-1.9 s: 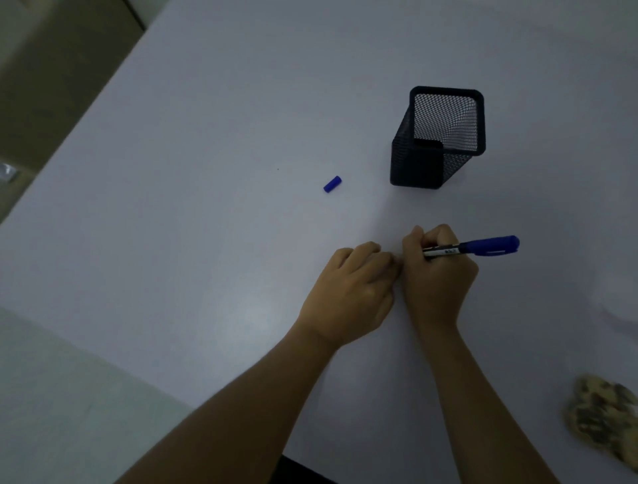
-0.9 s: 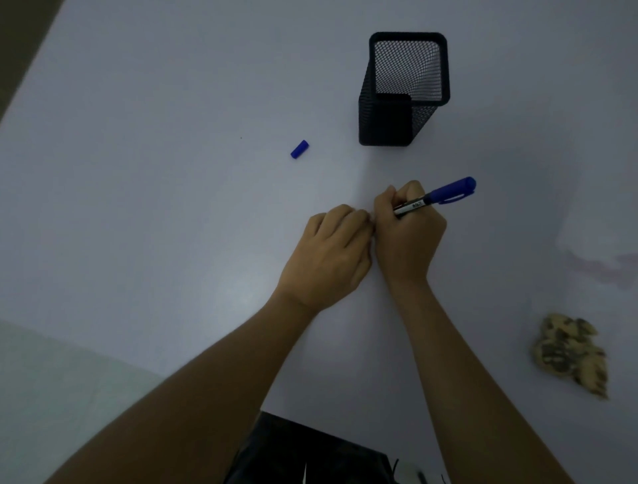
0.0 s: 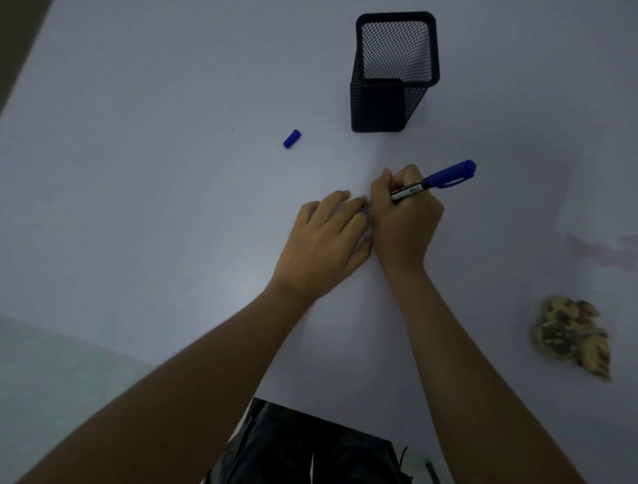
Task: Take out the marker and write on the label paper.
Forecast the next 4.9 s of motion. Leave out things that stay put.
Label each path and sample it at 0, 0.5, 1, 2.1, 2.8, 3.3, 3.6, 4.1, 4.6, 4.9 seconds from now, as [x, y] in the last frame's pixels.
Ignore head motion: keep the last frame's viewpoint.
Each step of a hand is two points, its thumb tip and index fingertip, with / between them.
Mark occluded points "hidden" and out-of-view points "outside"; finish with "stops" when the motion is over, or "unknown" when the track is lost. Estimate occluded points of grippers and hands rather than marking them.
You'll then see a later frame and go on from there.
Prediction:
blue marker pen: [423, 185] [419, 188] [420, 190] [411, 187] [405, 187] [409, 188] [407, 186] [411, 184] [416, 185] [422, 186]
left hand: [368, 236]/[360, 218] [363, 231]/[362, 214] [365, 226]/[360, 214] [369, 231]/[361, 208] stops

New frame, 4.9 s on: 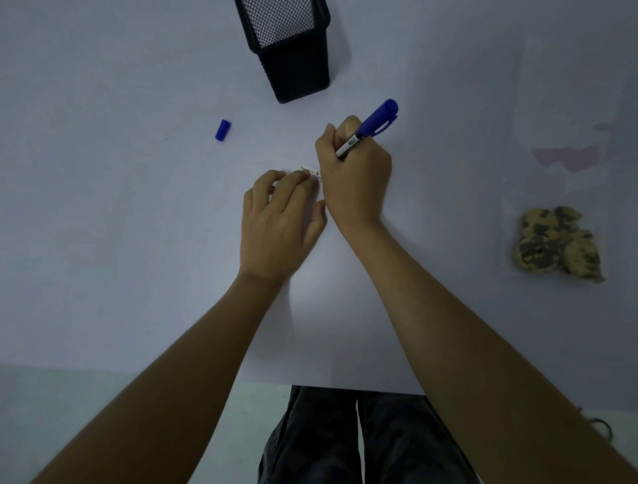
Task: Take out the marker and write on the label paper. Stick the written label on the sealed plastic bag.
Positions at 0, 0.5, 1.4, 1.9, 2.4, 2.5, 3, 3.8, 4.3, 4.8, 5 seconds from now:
blue marker pen: [357, 138] [391, 117] [391, 121] outside outside outside hidden outside [288, 19] stops
small blue marker cap: [222, 130] [222, 130] [220, 123] outside outside outside hidden hidden hidden hidden hidden
left hand: [321, 201]/[308, 177] [320, 202]/[308, 179] [213, 127]/[206, 124] outside outside outside unknown
right hand: [330, 128]/[332, 148] [346, 116]/[342, 139] [336, 109]/[320, 109] outside outside outside unknown

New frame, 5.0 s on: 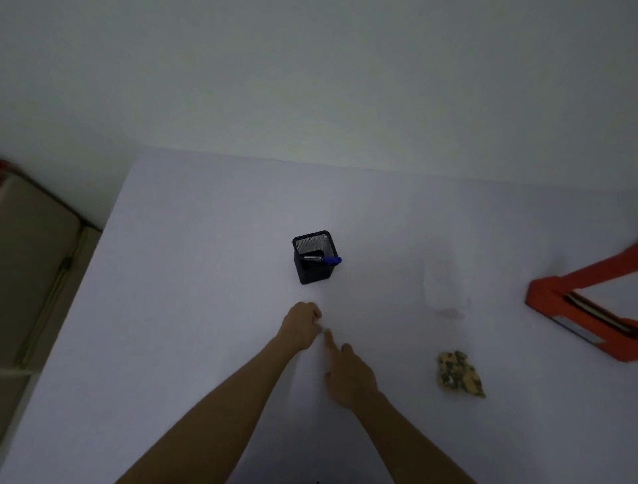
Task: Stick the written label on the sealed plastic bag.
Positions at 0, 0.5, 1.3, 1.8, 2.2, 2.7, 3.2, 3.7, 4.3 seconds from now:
small white written label: [323, 328] [319, 315] [308, 287] [312, 297] [314, 295] [308, 299] [308, 299] [308, 298] [311, 303]
left hand: [318, 326]/[316, 318] [313, 310]/[313, 301] [311, 289]/[312, 273] [314, 297]/[318, 284] [305, 293]/[314, 287] [300, 295]/[308, 294] [303, 293]/[310, 295] [305, 294]/[311, 295] [306, 296]/[313, 291]
right hand: [325, 366]/[329, 324] [333, 330]/[330, 315] [311, 281]/[303, 278] [318, 289]/[312, 293] [319, 289]/[310, 291] [314, 289]/[306, 294] [316, 291]/[308, 297] [314, 289]/[306, 301] [315, 295]/[304, 305]

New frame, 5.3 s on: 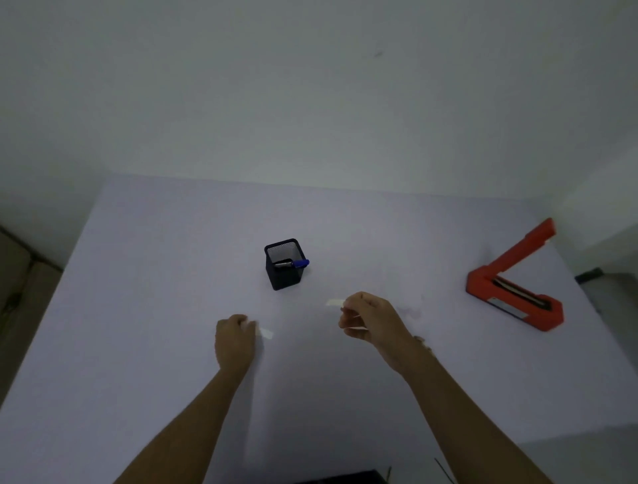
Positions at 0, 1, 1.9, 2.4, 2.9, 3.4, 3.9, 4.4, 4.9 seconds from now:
small white written label: [336, 302] [426, 299] [411, 296] [409, 300] stops
left hand: [252, 323]/[248, 322] [414, 295]/[425, 294] [406, 294]/[405, 295] [403, 299]/[401, 300] [404, 299]/[400, 300] [398, 296]/[395, 297] stops
right hand: [346, 304]/[341, 312] [434, 301]/[431, 307] [415, 296]/[417, 301] [413, 301]/[417, 303] [412, 300]/[417, 303] [409, 296]/[417, 293] [413, 301]/[422, 295] stops

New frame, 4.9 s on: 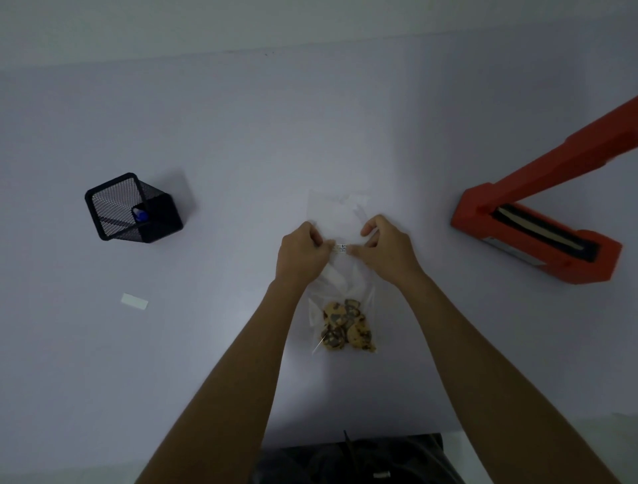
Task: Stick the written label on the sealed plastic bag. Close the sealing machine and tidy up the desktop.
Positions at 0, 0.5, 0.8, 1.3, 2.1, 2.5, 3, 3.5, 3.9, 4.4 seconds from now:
small white written label: [341, 247] [339, 247] [340, 248] [310, 169] [293, 129] stops
clear plastic bag of cookies: [343, 288] [343, 288] [342, 287] [315, 205] [303, 170] stops
left hand: [330, 241]/[318, 243] [317, 260]/[314, 256] [326, 326]/[313, 289] [297, 236]/[282, 214] [284, 249]/[269, 216] [267, 323]/[255, 276] [383, 289]/[370, 232] [496, 229]/[496, 165] [532, 237]/[531, 179] [512, 258]/[556, 194]
right hand: [348, 248]/[365, 237] [375, 262]/[367, 251] [358, 322]/[370, 284] [327, 235]/[340, 207] [332, 252]/[351, 223] [331, 334]/[355, 286] [545, 355]/[579, 313] [613, 285]/outside [584, 294]/[610, 256] [601, 274]/[630, 234]

